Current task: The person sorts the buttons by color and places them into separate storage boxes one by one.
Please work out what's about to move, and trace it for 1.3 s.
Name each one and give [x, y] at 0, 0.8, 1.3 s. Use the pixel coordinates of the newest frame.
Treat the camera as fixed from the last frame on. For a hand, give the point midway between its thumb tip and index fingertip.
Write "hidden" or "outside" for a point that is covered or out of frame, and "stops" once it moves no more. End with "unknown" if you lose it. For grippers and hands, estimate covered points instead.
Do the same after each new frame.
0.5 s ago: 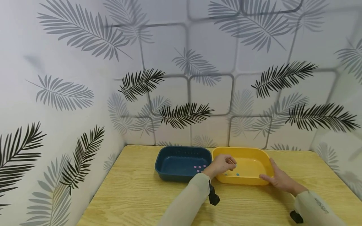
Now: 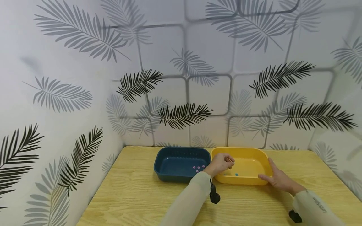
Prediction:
left hand: [231, 159] [229, 158] [221, 166]

